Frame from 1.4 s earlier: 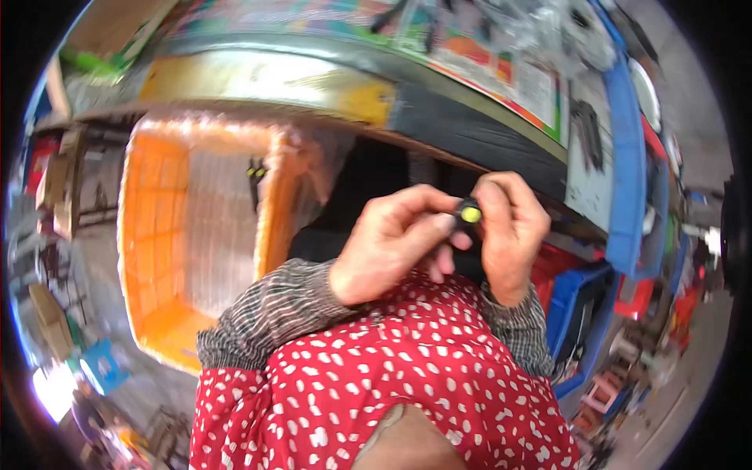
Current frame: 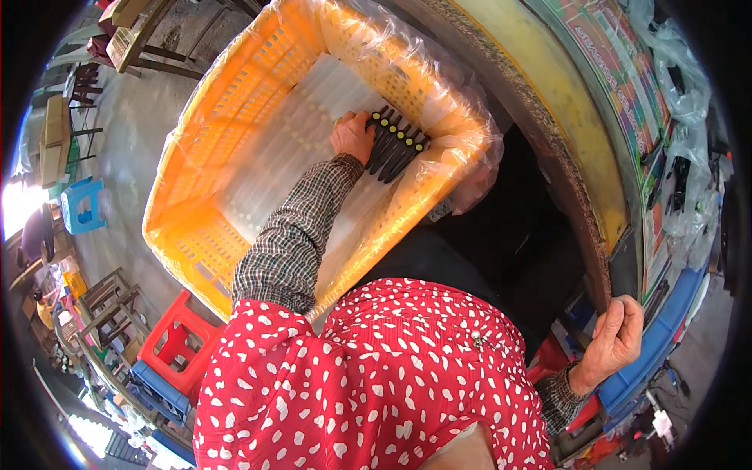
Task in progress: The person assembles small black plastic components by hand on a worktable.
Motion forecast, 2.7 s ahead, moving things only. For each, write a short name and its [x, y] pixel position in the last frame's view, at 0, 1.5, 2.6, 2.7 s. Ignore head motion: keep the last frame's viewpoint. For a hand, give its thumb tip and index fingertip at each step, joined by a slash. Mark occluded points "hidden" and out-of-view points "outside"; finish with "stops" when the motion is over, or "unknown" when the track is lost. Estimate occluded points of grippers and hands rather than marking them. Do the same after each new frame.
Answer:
left hand: [371, 128]/[367, 117] [389, 158]/[392, 135] [383, 162]/[383, 138] [378, 159]/[377, 135]
right hand: [618, 301]/[617, 298] [624, 290]/[618, 304] [620, 285]/[619, 296] [620, 285]/[619, 296]

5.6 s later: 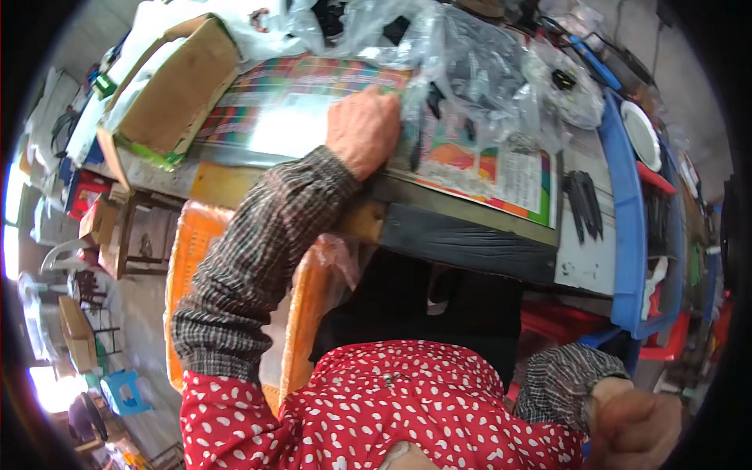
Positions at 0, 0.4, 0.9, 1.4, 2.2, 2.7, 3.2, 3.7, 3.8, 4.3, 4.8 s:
black plastic arm with flat holed head: hidden [383, 109] [376, 134] [372, 154] [359, 75] [366, 56] [372, 40] [377, 27] [383, 21] [393, 85] [437, 196]
black pointed plastic arm: [575, 209] [575, 209] [575, 209] [577, 196] [578, 186] [545, 199] [533, 201] [527, 190] [531, 198] [547, 201] [500, 242]
small black plastic insert: hidden hidden hidden hidden hidden hidden hidden hidden hidden [420, 100] [461, 213]
left hand: [403, 120]/[391, 109] [373, 116]/[368, 108] [376, 129]/[388, 118] [372, 155]/[381, 145] [370, 87]/[364, 84] [397, 42]/[396, 34] [389, 36]/[385, 36] [387, 31]/[375, 25] [387, 32]/[374, 31] [413, 110]/[420, 92] [455, 220]/[458, 198]

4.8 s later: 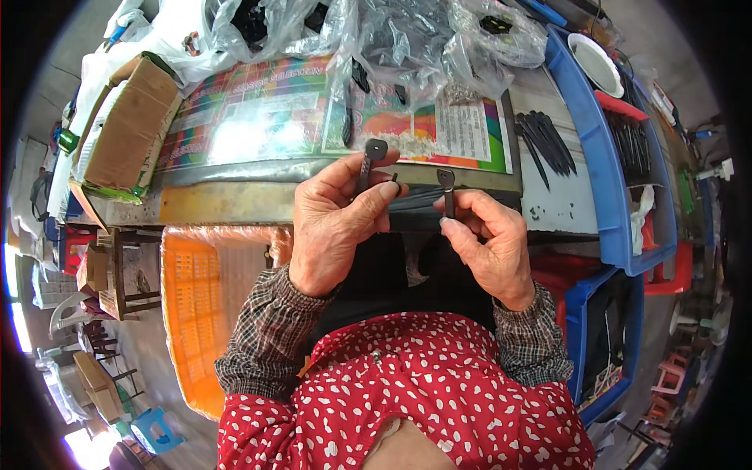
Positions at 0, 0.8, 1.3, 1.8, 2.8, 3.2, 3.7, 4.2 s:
black plastic arm with flat holed head: [367, 168] [374, 213] [373, 212] [376, 215] [370, 220] [376, 226] [373, 227] [362, 255]
black pointed plastic arm: [449, 200] [418, 253] [414, 254] [414, 256] [406, 264] stops
small black plastic insert: [395, 179] [407, 227] [405, 230] [406, 233] [399, 240] [404, 244] [403, 246] [407, 242]
left hand: [389, 186]/[389, 165] [395, 227]/[395, 220] [395, 229]/[396, 219] [397, 231]/[398, 221] [392, 239]/[395, 230] [396, 243]/[397, 233] [387, 243]/[390, 231] [362, 265]/[368, 260]
right hand: [448, 228]/[446, 209] [419, 270]/[415, 255] [415, 272]/[411, 259] [414, 273]/[408, 260] [406, 280]/[404, 266] [406, 284]/[403, 271] [405, 285]/[402, 273] [407, 282]/[403, 245]

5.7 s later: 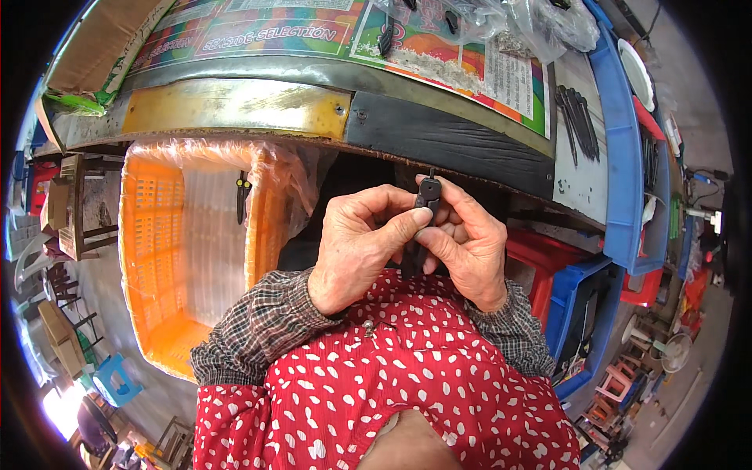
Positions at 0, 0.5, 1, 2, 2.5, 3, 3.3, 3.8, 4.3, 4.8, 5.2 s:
black plastic arm with flat holed head: [424, 203] [421, 202] [423, 217] [429, 201] [427, 175] [403, 156] [403, 154] [404, 159] [405, 163] [410, 163] [393, 168]
black pointed plastic arm: [411, 253] [411, 253] [429, 209] [436, 196] [434, 169] [413, 151] [413, 149] [415, 154] [416, 157] [421, 156] [404, 161]
small black plastic insert: [431, 174] [427, 173] [436, 195] hidden hidden hidden hidden hidden hidden hidden hidden
left hand: [423, 214]/[427, 210] [421, 213]/[423, 213] [423, 231]/[420, 228] [432, 208]/[435, 206] [424, 189]/[429, 187] [403, 167]/[405, 165] [401, 167]/[405, 161] [405, 171]/[410, 168] [409, 174]/[413, 167] [410, 174]/[416, 169] [397, 180]/[401, 174]
right hand: [420, 234]/[426, 178] [415, 234]/[425, 175] [434, 210]/[435, 200] [446, 190]/[448, 189] [451, 165]/[459, 160] [575, 15]/[575, 15] outside outside outside outside outside

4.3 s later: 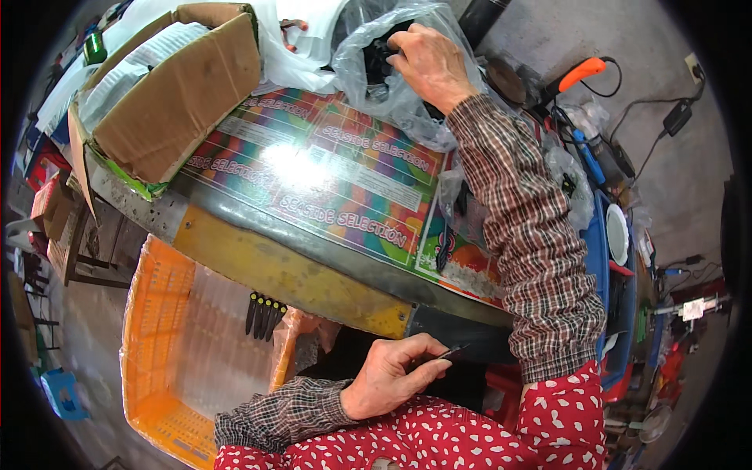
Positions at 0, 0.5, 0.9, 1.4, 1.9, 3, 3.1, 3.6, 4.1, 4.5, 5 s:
black plastic arm with flat holed head: [441, 356] [445, 357] [434, 361] [404, 350] [434, 371] [464, 382] [463, 381] [461, 382] [459, 387] [454, 391] [455, 393]
black pointed plastic arm: [449, 352] [453, 354] [442, 358] [412, 347] [441, 366] [470, 378] [470, 378] [466, 379] hidden hidden hidden
black plastic disc with stem: hidden hidden hidden [541, 176] [491, 351] [492, 366] [492, 366] [485, 370] [474, 382] stops
left hand: [444, 365]/[445, 358] [445, 366]/[447, 361] [437, 371]/[438, 364] [402, 360]/[405, 355] [430, 378]/[431, 375] [459, 389]/[459, 389] [460, 388]/[459, 387] [456, 387]/[457, 388] [455, 394]/[456, 391] stops
right hand: [394, 59]/[395, 47] [377, 55]/[369, 48] [396, 61]/[392, 54] [543, 174]/[539, 162] [498, 349]/[499, 336] [505, 360]/[500, 354] [505, 360]/[500, 353] [499, 365]/[493, 355] [484, 374]/[479, 367] [481, 384]/[478, 373] [484, 386]/[480, 375]

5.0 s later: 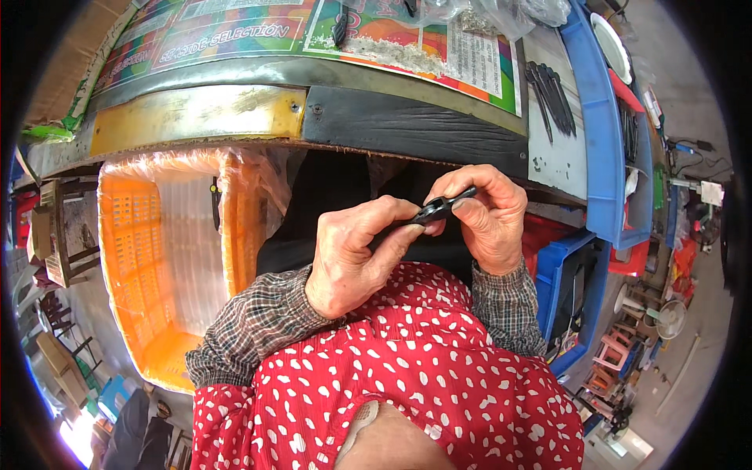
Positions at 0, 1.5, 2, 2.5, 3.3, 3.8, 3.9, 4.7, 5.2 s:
black plastic disc with stem: [439, 207] [420, 218] [422, 211] [423, 192] [407, 177] [412, 173] stops
small metal pin: hidden hidden hidden hidden hidden hidden hidden [436, 159] [416, 181]
left hand: [415, 229]/[417, 216] [408, 227]/[411, 235] [411, 222]/[412, 227] [410, 210]/[414, 207] [396, 193]/[398, 188] [397, 190]/[400, 185] [398, 188]/[400, 184] [396, 186]/[399, 184] [400, 195]/[403, 190]
right hand: [455, 205]/[447, 189] [425, 195]/[419, 199] [427, 192]/[421, 193] [505, 150]/[501, 134] [498, 11]/[495, 4] [493, 3]/[494, 1] [497, 5]/outside [442, 164]/[453, 150] [421, 188]/[432, 175]

